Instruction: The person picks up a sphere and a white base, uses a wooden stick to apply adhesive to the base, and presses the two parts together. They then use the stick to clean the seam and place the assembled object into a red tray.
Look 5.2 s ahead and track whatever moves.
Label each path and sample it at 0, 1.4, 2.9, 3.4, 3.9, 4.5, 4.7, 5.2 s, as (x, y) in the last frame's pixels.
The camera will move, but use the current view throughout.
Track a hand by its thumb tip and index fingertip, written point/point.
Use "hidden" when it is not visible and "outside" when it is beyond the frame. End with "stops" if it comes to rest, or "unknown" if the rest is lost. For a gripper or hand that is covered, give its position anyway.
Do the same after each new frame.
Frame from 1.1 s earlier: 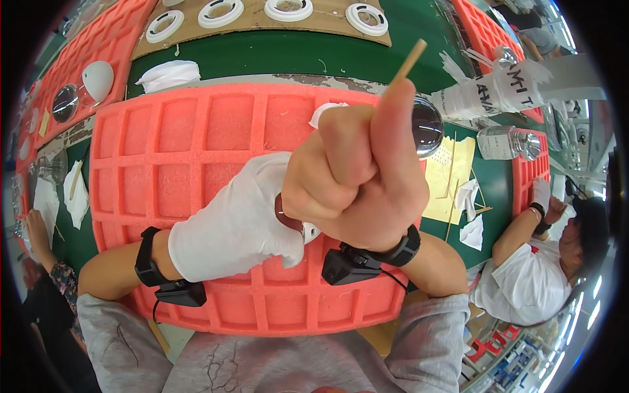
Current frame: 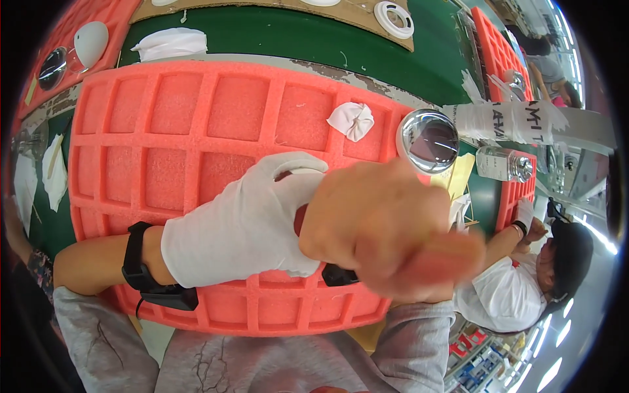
clear sphere with white base: (307, 214) (310, 207) (303, 209) (305, 202) (299, 208) (325, 190) (325, 194) (331, 210)
thin wooden stick: hidden (480, 278) (435, 149) (339, 252) (327, 190) (368, 180) (374, 182) (376, 184)
left hand: (303, 250)/(328, 197) (304, 249)/(329, 197) (293, 261)/(313, 236) (279, 251)/(297, 240) (298, 228)/(333, 192) (305, 197)/(320, 172) (310, 203)/(320, 177) (324, 242)/(335, 188)
right hand: (488, 249)/(377, 256) (495, 290)/(393, 269) (375, 217)/(364, 224) (333, 230)/(320, 228) (312, 227)/(337, 215) (344, 196)/(359, 206) (346, 198)/(359, 208) (350, 205)/(360, 212)

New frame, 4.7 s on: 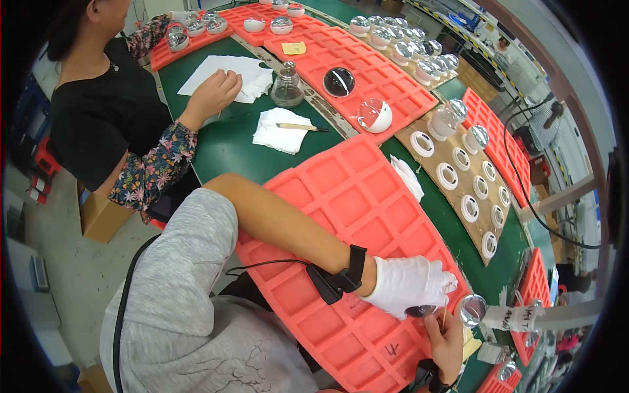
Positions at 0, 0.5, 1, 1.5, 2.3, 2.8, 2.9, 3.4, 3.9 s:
clear sphere with white base: (424, 308) (424, 314) (415, 303) (413, 300) (410, 304) (412, 302) (412, 302) (409, 308) (410, 308)
thin wooden stick: (444, 316) (445, 317) (445, 318) (442, 321) (409, 301) (404, 314) (407, 316) (419, 325) (427, 337)
left hand: (411, 308)/(429, 298) (407, 329)/(434, 305) (401, 320)/(432, 299) stops
right hand: (427, 317)/(426, 327) (425, 322)/(426, 329) (419, 319)/(418, 324) (418, 322)/(419, 327) (411, 321)/(422, 318) (417, 320)/(424, 316) (416, 321)/(423, 316) (413, 328)/(414, 322) (412, 325)/(417, 330)

